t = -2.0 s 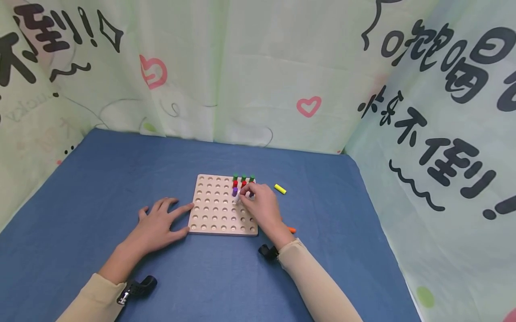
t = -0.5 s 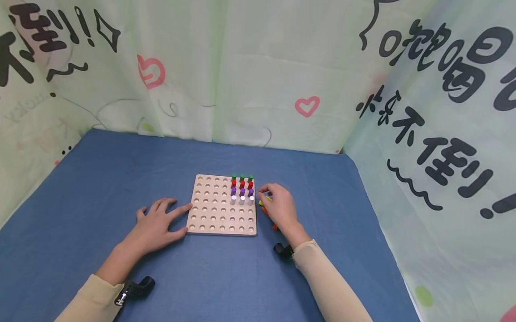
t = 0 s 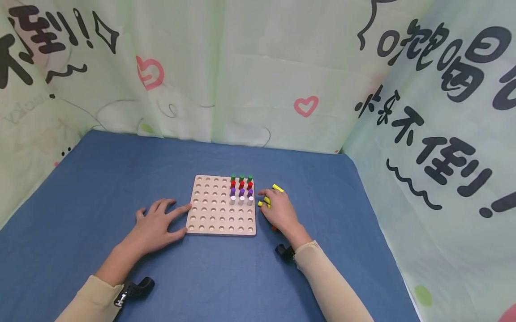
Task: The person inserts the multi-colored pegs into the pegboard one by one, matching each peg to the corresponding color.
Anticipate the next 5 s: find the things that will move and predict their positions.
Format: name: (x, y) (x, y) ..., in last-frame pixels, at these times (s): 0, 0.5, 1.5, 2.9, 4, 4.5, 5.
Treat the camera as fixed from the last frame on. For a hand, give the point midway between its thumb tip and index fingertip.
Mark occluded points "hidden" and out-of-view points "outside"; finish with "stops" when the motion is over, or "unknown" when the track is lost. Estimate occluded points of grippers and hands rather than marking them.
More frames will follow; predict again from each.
yellow peg: (267, 200) (270, 203) hidden (253, 208) stops

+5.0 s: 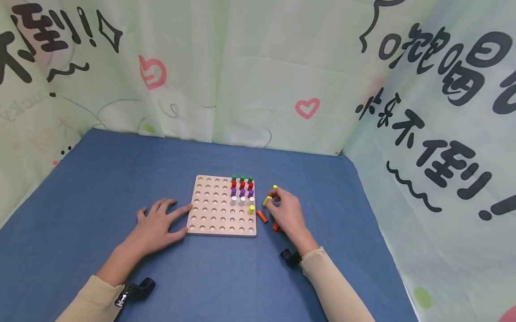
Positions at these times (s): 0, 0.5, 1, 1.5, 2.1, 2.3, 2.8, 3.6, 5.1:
yellow peg: (267, 200) (259, 196) (245, 202) (242, 207) stops
yellow peg: (276, 187) (276, 187) (276, 187) (276, 187) (276, 187) (276, 187) (276, 187) (280, 193) (261, 194)
right hand: (274, 198) (264, 193) (253, 198) (251, 202) (254, 202) (260, 199) (278, 195) (287, 198) (267, 186)

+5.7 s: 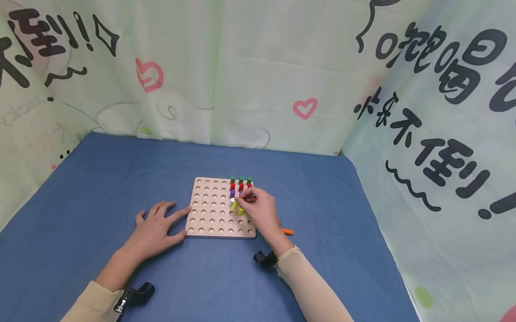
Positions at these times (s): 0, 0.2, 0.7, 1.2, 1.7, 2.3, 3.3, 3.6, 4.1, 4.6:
orange peg: (288, 232) (288, 232) (288, 232) (288, 232) hidden hidden (289, 232) (281, 228) (265, 219) (252, 218)
right hand: (245, 198) (243, 202) (239, 205) (242, 203) (256, 204) (284, 226) (292, 231) (283, 227) (269, 220) (260, 214)

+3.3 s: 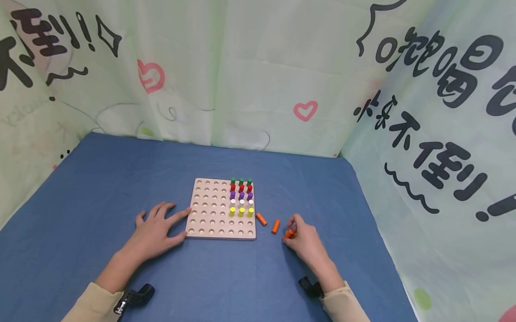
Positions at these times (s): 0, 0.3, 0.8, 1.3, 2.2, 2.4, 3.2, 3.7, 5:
orange peg: (289, 233) (281, 229) (265, 220) (253, 219) stops
orange peg: (276, 226) (276, 226) (276, 226) (276, 226) (276, 226) (276, 226) (274, 222) (256, 212) (242, 220)
right hand: (291, 232) (283, 228) (269, 221) (261, 215) (268, 219) (280, 224) (277, 221) (259, 211) (252, 215)

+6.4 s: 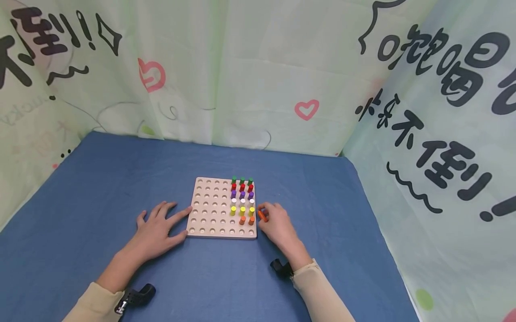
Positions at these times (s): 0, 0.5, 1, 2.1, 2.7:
orange peg: (262, 216) (260, 210) (246, 211) (234, 219) hidden
right hand: (266, 214) (264, 210) (253, 207) (244, 216) unknown

